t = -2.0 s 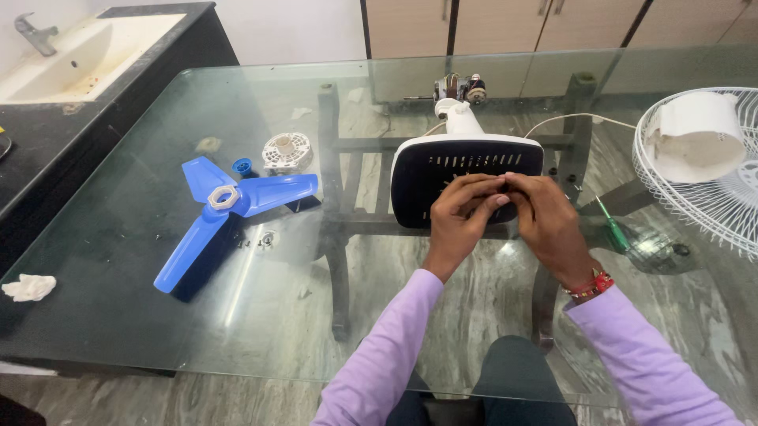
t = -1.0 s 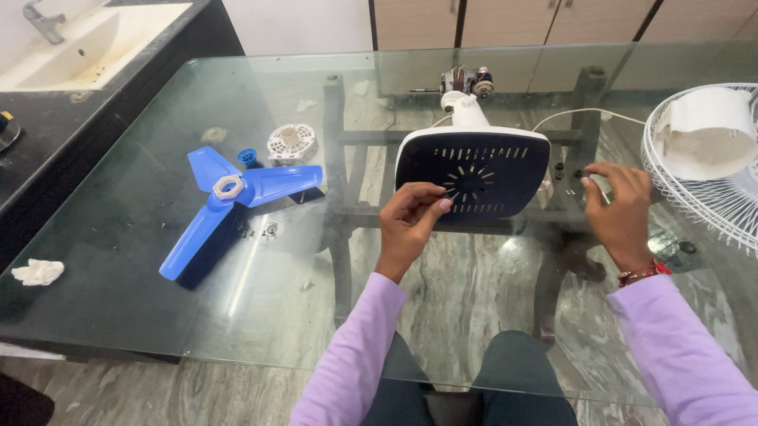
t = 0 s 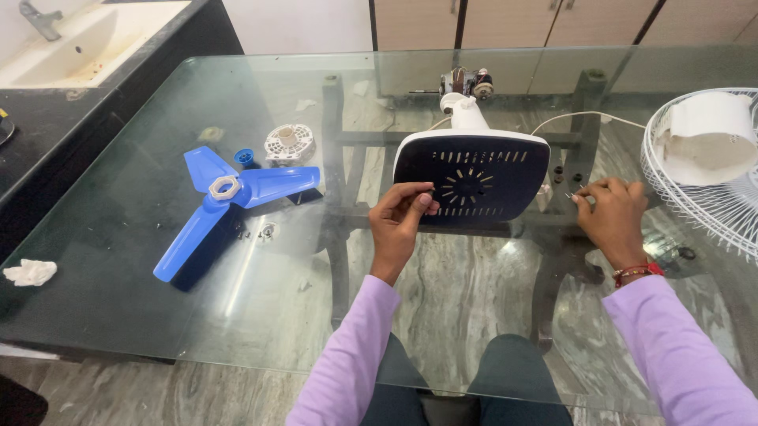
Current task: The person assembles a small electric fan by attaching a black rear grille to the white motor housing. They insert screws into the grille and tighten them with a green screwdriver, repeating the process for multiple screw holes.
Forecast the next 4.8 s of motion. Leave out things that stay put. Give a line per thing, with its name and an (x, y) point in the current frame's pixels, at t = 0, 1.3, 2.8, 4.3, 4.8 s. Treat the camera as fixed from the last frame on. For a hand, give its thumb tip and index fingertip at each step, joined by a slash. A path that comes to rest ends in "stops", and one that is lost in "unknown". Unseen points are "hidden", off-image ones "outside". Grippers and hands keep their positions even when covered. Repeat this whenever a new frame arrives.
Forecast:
small black rubber foot: (431, 193) (471, 214) (455, 203) stops
small silver screw: (570, 195) (477, 224) (496, 203) (499, 203) (487, 211)
left hand: (428, 195)/(430, 185) (468, 219)/(468, 207) (453, 210)/(452, 197) stops
right hand: (576, 201)/(580, 199) (485, 238)/(485, 226) (501, 212)/(502, 200) (504, 208)/(505, 198) (492, 217)/(492, 204)

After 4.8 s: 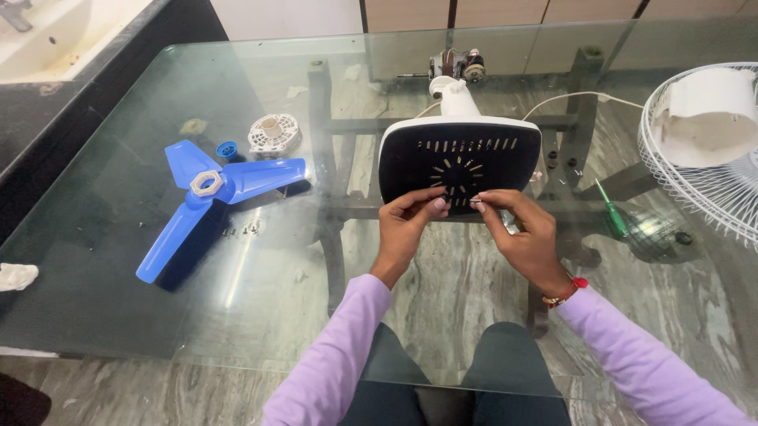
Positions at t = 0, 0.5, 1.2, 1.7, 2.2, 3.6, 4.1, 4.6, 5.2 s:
small black rubber foot: (447, 198) (456, 208) (456, 211) (452, 210) (457, 213) (506, 174) (421, 153) (399, 148) (396, 143)
small silver screw: (476, 200) (460, 210) (459, 212) hidden hidden (506, 168) (422, 147) (400, 144) hidden
left hand: (441, 201)/(442, 187) (450, 209)/(452, 196) (449, 213)/(453, 200) (445, 208)/(450, 199) (449, 213)/(452, 201) (397, 173)/(387, 156) (400, 161)/(384, 126) (393, 159)/(381, 126) (392, 158)/(383, 126)
right hand: (481, 207)/(481, 193) (467, 215)/(468, 205) (465, 218)/(466, 210) (456, 231)/(454, 211) (463, 221)/(456, 202) (508, 179)/(510, 170) (426, 163)/(429, 146) (405, 158)/(406, 143) (402, 153)/(404, 137)

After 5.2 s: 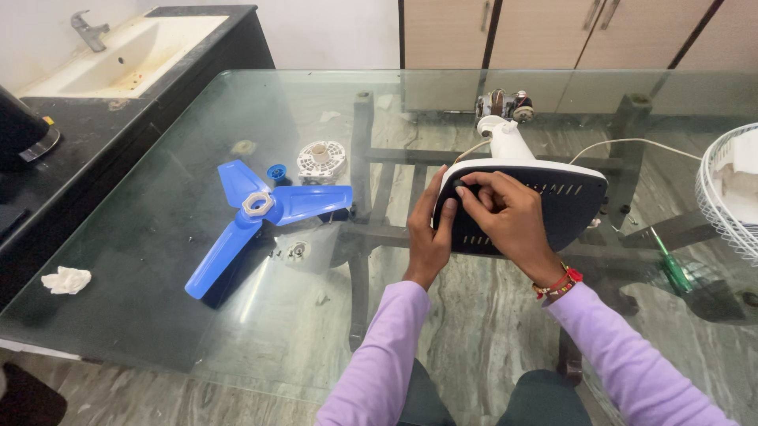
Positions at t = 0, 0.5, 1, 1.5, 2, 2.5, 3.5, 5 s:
green screwdriver: (670, 264) (670, 264) (670, 264) (670, 264) (670, 264) (670, 264) (712, 215) (514, 243)
left hand: (451, 197)/(443, 165) (451, 197)/(441, 166) (442, 187)/(442, 176) (442, 183)/(441, 179) (442, 181)/(440, 181) (439, 184)/(439, 182) (442, 183)/(440, 180) (455, 188)/(445, 166)
right hand: (463, 193)/(466, 178) (463, 188)/(472, 186) (456, 189)/(457, 208) (483, 182)/(476, 204) (638, 202)/(628, 215) (689, 223)/(697, 225) (705, 217)/(706, 226) (496, 253)/(504, 238)

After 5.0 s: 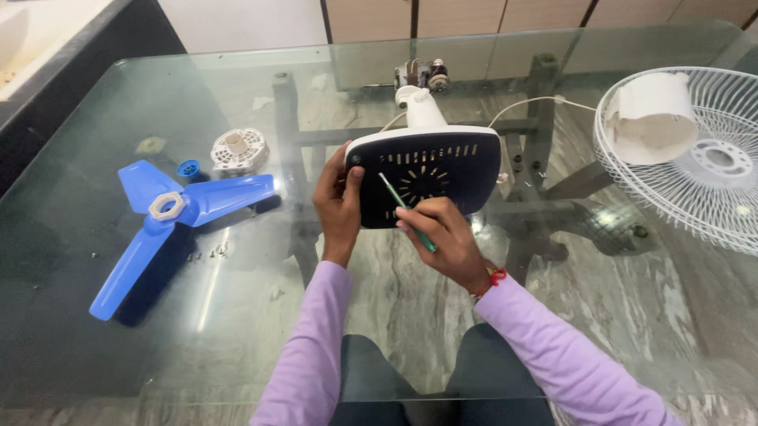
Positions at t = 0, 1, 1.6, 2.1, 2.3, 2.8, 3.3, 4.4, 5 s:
green screwdriver: (407, 213) (426, 211) (421, 205) (398, 200) (386, 200) (374, 193) (378, 192) (377, 189) (386, 190)
right hand: (399, 225)/(400, 210) (405, 216)/(417, 201) (401, 213)/(413, 196) (390, 214)/(394, 190) (384, 210)/(389, 189) (378, 206)/(379, 188) (377, 203)/(391, 192) (376, 199)/(406, 203) (386, 193)/(390, 197)

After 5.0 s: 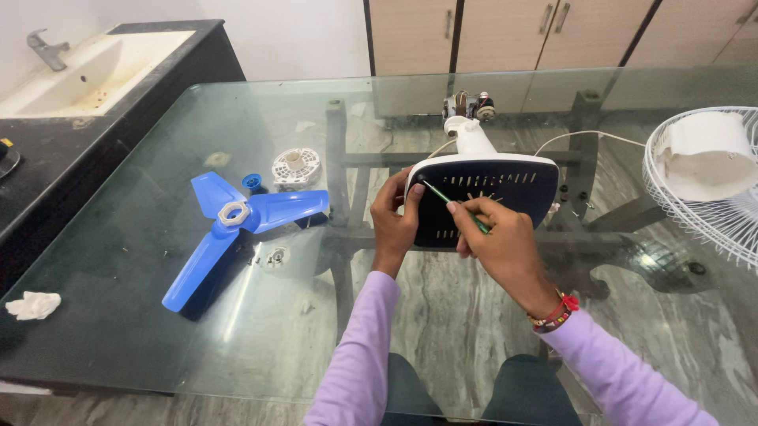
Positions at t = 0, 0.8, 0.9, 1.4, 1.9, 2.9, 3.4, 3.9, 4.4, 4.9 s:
right hand: (452, 211)/(454, 216) (456, 221)/(456, 200) (453, 219)/(453, 198) (454, 220)/(454, 199) (445, 217)/(454, 201) (459, 220)/(462, 199) (450, 219)/(451, 199) (429, 202)/(456, 221) (459, 218)/(465, 194) (452, 216)/(451, 195)

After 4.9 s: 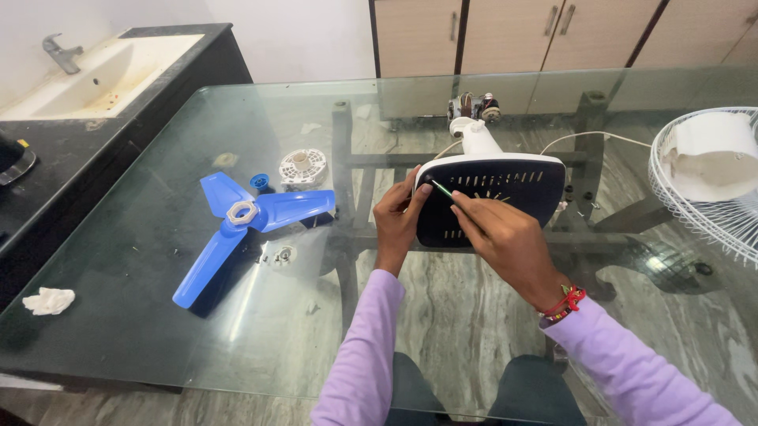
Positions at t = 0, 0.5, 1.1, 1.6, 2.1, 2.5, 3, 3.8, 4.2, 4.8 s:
green screwdriver: (457, 201) (457, 202) (450, 198) (453, 207) (464, 211) (467, 209) (462, 206) (455, 212) (472, 211) (456, 205)
right hand: (456, 216)/(454, 195) (455, 218)/(454, 196) (450, 213)/(453, 199) (438, 195)/(454, 215) (457, 217)/(460, 198) (461, 218)/(466, 195) (456, 214)/(460, 195) (447, 206)/(466, 225) (465, 216)/(472, 200) (455, 216)/(456, 197)

